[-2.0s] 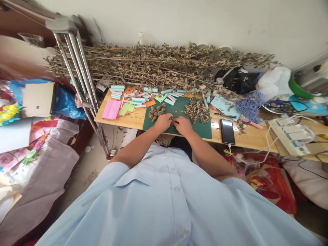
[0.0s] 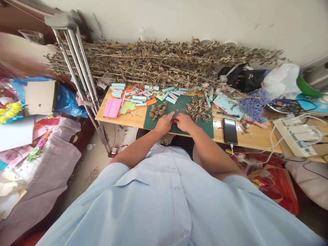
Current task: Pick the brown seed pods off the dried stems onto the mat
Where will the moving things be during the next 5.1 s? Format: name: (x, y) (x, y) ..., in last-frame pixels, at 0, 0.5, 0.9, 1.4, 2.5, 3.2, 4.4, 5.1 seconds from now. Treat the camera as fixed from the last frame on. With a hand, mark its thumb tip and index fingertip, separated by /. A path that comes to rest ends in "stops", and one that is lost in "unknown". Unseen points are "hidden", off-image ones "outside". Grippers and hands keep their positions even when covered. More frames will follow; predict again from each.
left hand: (170, 122)/(173, 113) (171, 121)/(173, 119) (172, 122)/(171, 123) stops

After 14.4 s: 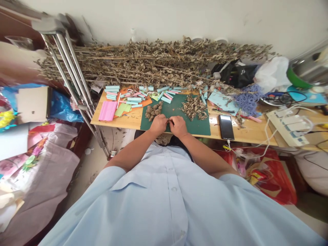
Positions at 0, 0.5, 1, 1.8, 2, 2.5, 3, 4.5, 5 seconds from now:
left hand: (167, 121)/(167, 124) (167, 120)/(167, 123) (166, 120)/(167, 120) (167, 119)/(167, 120) (166, 119)/(166, 121) (167, 119)/(166, 122) (166, 118)/(167, 121) (167, 119)/(166, 117) (167, 118)/(166, 120)

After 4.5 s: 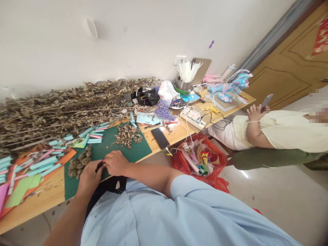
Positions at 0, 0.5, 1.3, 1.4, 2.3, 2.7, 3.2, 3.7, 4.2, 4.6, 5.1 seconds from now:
small clump of dried brown plant material: (102, 164) (102, 164) (105, 163) (107, 163) stops
left hand: (104, 165)/(104, 162) (103, 164)/(105, 165) (105, 165)/(106, 169) (105, 164)/(105, 169) (105, 165)/(108, 166) (105, 166)/(108, 165) (108, 169)/(107, 163) (104, 167)/(109, 163) (108, 167)/(111, 166) (106, 167)/(111, 164) (107, 167)/(109, 168)
right hand: (105, 165)/(104, 164) (107, 166)/(104, 164) (108, 165)/(106, 166) (108, 164)/(106, 165) (112, 161)/(110, 164) (112, 159)/(110, 161) (113, 160)/(109, 160) (110, 164)/(110, 165) stops

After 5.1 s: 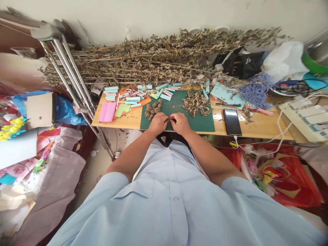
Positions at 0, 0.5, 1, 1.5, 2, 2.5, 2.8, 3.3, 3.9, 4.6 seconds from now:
right hand: (172, 120)/(169, 118) (172, 118)/(171, 118) (172, 120)/(169, 118) (172, 119)/(169, 120) (172, 120)/(170, 120) (173, 118)/(173, 117) (172, 120)/(170, 118) (175, 117)/(175, 113) (172, 121)/(169, 118) (174, 117)/(173, 116)

